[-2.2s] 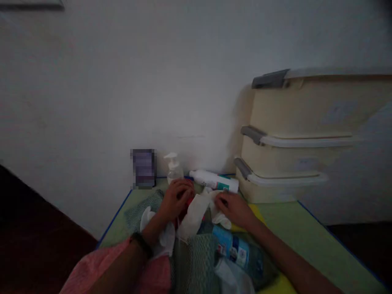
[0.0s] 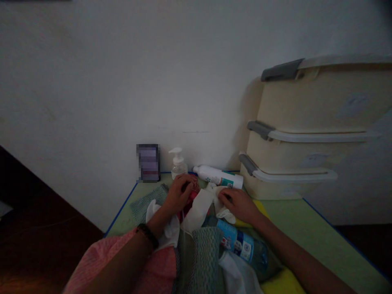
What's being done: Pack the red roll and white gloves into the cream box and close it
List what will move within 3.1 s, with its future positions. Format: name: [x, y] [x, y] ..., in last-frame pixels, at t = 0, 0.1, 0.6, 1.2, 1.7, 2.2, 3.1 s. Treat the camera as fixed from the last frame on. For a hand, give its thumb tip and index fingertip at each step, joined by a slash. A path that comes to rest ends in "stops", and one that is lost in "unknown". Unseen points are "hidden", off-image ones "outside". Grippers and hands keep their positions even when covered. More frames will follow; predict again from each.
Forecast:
left hand: [192, 184]/[196, 186] [192, 183]/[196, 185] [192, 183]/[197, 186] [192, 184]/[196, 186] [192, 184]/[196, 186] [192, 184]/[196, 185] [206, 172]/[206, 175]
right hand: [220, 195]/[220, 202] [220, 195]/[220, 202] [219, 196]/[221, 202] [219, 195]/[221, 202] [220, 196]/[221, 202] [220, 195]/[222, 203] [243, 179]/[239, 181]

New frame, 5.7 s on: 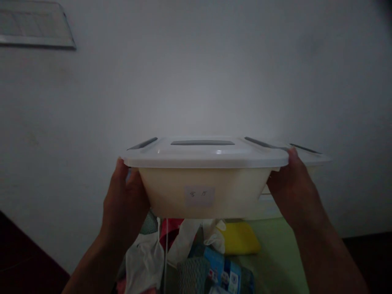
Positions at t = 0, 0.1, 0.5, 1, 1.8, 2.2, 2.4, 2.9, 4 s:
cream plastic box: [205, 192] [202, 196] [202, 208] [207, 224] [199, 251] [201, 265] [201, 269] [203, 275] [210, 268]
white lid with grey handle: [204, 150] [202, 153] [203, 161] [206, 175] [198, 193] [201, 204] [201, 207] [200, 210] [206, 209]
right hand: [284, 151]/[260, 145] [285, 151]/[268, 142] [270, 145]/[241, 153] [258, 154]/[243, 158] [237, 178]/[228, 180] [234, 191]/[225, 187] [234, 193]/[225, 188] [232, 193]/[224, 189] [233, 193]/[230, 191]

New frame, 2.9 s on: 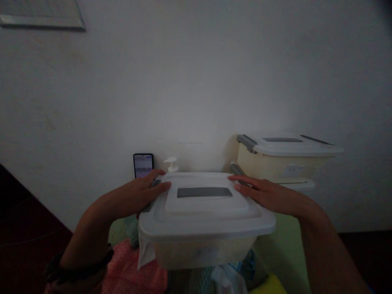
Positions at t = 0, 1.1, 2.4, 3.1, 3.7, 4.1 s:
cream plastic box: [205, 249] [211, 244] [209, 244] [211, 242] [206, 255] [203, 251]
left hand: [172, 181]/[169, 176] [172, 180]/[172, 171] [170, 182]/[174, 172] [166, 179]/[175, 171] [178, 184]/[181, 178] [178, 187]/[180, 176]

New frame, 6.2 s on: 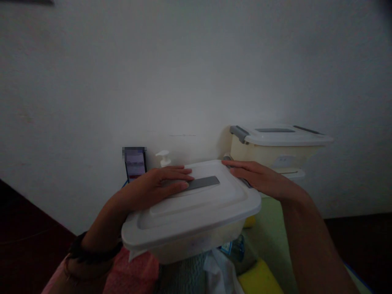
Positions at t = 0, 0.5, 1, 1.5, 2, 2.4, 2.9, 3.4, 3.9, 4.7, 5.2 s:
cream plastic box: [196, 245] [196, 245] [197, 246] [192, 238] [190, 239] [186, 235] [187, 243] [193, 245] [201, 235] stops
white lid with grey handle: [194, 194] [194, 194] [195, 194] [190, 190] [189, 190] [191, 188] [194, 193] [200, 196] [201, 198] [204, 201] [202, 194]
left hand: [187, 186]/[193, 181] [188, 186]/[194, 180] [188, 185]/[194, 180] [180, 176]/[185, 171] [171, 167]/[177, 164] [166, 178]/[167, 172] [169, 169]/[172, 166] [176, 173]/[176, 165] [178, 175]/[178, 165] [180, 176]/[181, 163] [168, 150]/[164, 144]
right hand: [230, 169]/[219, 164] [230, 170]/[220, 163] [231, 170]/[220, 163] [234, 166]/[220, 161] [240, 168]/[231, 164] [212, 187]/[204, 178] [213, 195]/[203, 181] [206, 189]/[204, 182] [203, 184]/[209, 185] [209, 178]/[216, 185] [219, 170]/[220, 174]

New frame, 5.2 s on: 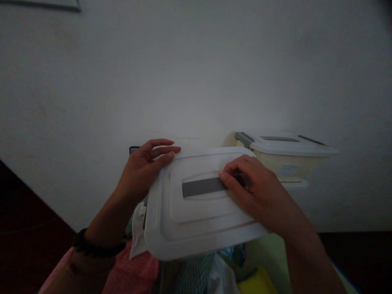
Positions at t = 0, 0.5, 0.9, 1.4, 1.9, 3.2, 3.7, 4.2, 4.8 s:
white lid with grey handle: [207, 198] [208, 174] [210, 153] [220, 161] [224, 172] [233, 177] [236, 178] [231, 180] [222, 160]
left hand: [176, 152]/[172, 145] [162, 147]/[164, 143] [167, 150]/[163, 132] [172, 157]/[160, 123] [185, 160]/[172, 128] [195, 167]/[196, 163] [209, 182]/[199, 145] [200, 170]/[186, 138] [185, 155]/[160, 122]
right hand: [225, 174]/[226, 179] [259, 159]/[252, 143] [261, 153]/[260, 138] [247, 166]/[240, 150] [229, 178]/[231, 168] [219, 174]/[233, 185] [243, 168]/[261, 199] [220, 175]/[229, 163] [243, 164]/[241, 150]

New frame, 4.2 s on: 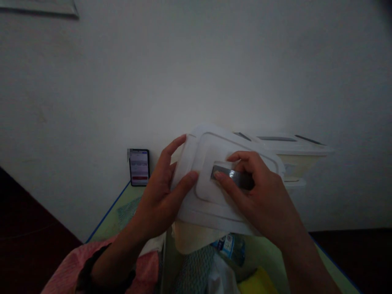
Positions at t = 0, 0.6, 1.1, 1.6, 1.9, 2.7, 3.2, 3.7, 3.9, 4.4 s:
cream plastic box: [197, 237] [197, 237] [197, 237] [197, 237] [197, 237] [197, 237] [197, 237] [197, 237] [197, 237] [198, 209]
white lid with grey handle: [228, 180] [219, 161] [210, 155] [227, 160] [222, 155] [207, 159] [206, 165] [237, 169] [264, 163] [299, 208]
left hand: [198, 171]/[184, 140] [183, 157]/[158, 125] [174, 157]/[152, 124] [193, 175]/[195, 151] [189, 170]/[190, 151] [184, 171]/[177, 169] [187, 172]/[182, 169] [182, 172]/[183, 144] [177, 168]/[174, 137] [167, 172]/[170, 175]
right hand: [217, 176]/[226, 164] [239, 164]/[237, 151] [232, 159]/[225, 140] [235, 160]/[227, 147] [238, 158]/[229, 146] [205, 175]/[204, 159] [211, 175]/[202, 164] [236, 159]/[239, 165] [264, 149]/[268, 162] [307, 182]/[315, 203]

